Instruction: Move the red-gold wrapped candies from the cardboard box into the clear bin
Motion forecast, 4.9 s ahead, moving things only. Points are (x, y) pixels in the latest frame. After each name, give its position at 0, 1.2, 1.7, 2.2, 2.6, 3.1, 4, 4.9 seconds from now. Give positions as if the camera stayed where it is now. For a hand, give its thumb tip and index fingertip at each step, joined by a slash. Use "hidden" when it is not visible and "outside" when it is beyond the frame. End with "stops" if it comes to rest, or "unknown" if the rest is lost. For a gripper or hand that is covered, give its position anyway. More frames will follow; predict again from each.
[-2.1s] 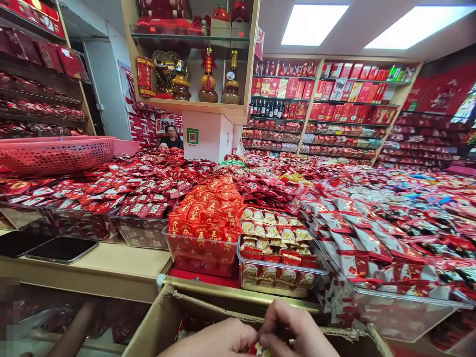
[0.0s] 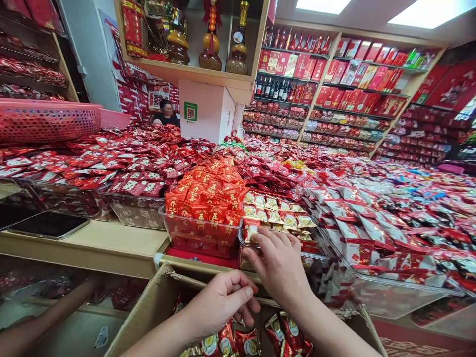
red-gold wrapped candy: hidden hidden hidden (226, 347) (236, 341) (240, 323) (257, 292) (258, 309)
left hand: (257, 288)/(253, 293) (230, 337)/(232, 323) (224, 343)/(234, 319) outside outside (264, 336)/(231, 345) (272, 297)/(264, 273) (271, 296)/(263, 279)

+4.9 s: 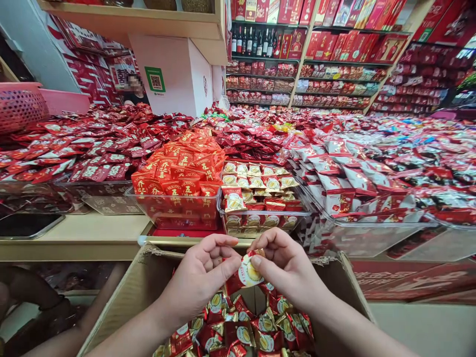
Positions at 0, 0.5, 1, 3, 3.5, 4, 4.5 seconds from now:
red-gold wrapped candy: (246, 272) (269, 217) (251, 202) stops
red-gold wrapped candy: hidden hidden hidden hidden hidden (236, 273) (238, 244)
left hand: (242, 260)/(237, 245) (223, 232)/(230, 216) (233, 209)/(238, 198) unknown
right hand: (256, 260)/(259, 252) (278, 233)/(269, 220) (250, 217)/(248, 205) unknown

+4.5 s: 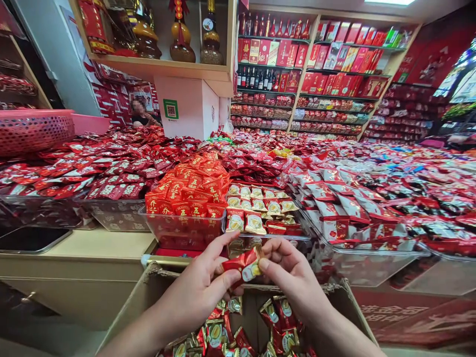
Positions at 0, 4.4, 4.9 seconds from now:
red-gold wrapped candy: (245, 265) (269, 225) (269, 225)
red-gold wrapped candy: hidden (232, 292) (236, 269)
left hand: (240, 269)/(240, 235) (233, 288)/(244, 285) (218, 251)/(237, 273)

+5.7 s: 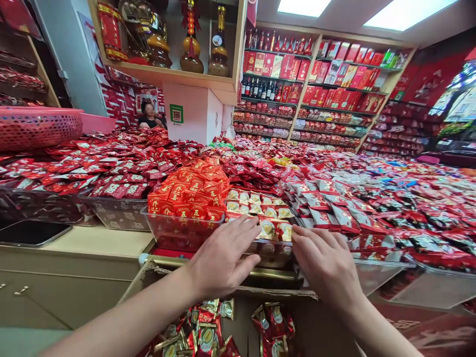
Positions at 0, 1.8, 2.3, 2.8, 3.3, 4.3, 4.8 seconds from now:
red-gold wrapped candy: hidden hidden hidden hidden (246, 312) (249, 288) (297, 240)
left hand: (255, 259)/(263, 232) (254, 259)/(249, 226) (253, 254)/(247, 223) (251, 323)/(275, 303) (250, 329)/(262, 321) (251, 281)/(259, 276) (282, 256)/(282, 229)

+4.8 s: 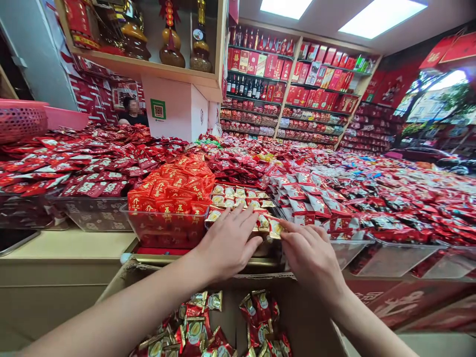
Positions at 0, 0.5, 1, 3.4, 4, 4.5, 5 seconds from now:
red-gold wrapped candy: hidden hidden hidden hidden (220, 325) (225, 299) (220, 276)
left hand: (261, 243)/(262, 219) (262, 243)/(261, 216) (250, 241)/(246, 213) outside/(244, 336) (218, 356)/(241, 290) (226, 287)/(226, 254) (222, 286)/(231, 268)
right hand: (286, 242)/(280, 242) (286, 232)/(279, 233) (266, 237)/(273, 228) (216, 332)/(215, 323) (218, 313)/(221, 317) (232, 268)/(238, 287) (232, 278)/(230, 273)

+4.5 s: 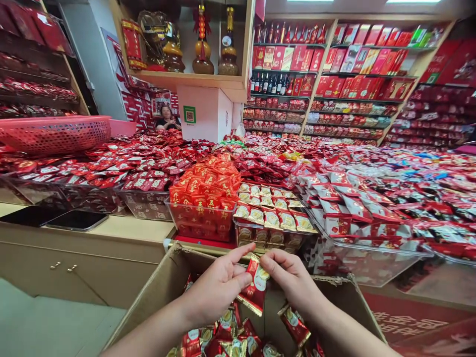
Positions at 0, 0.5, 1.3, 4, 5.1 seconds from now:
red-gold wrapped candy: (254, 284) (250, 263) (244, 274) (244, 204) hidden
red-gold wrapped candy: hidden hidden hidden (229, 312) (273, 200)
left hand: (256, 273)/(254, 245) (252, 272)/(259, 258) (248, 266)/(247, 247) (241, 220)/(247, 206) (252, 219)/(257, 204)
right hand: (261, 257)/(266, 275) (261, 266)/(259, 262) (263, 289)/(249, 284) (233, 322)/(228, 318) (271, 204)/(279, 201)

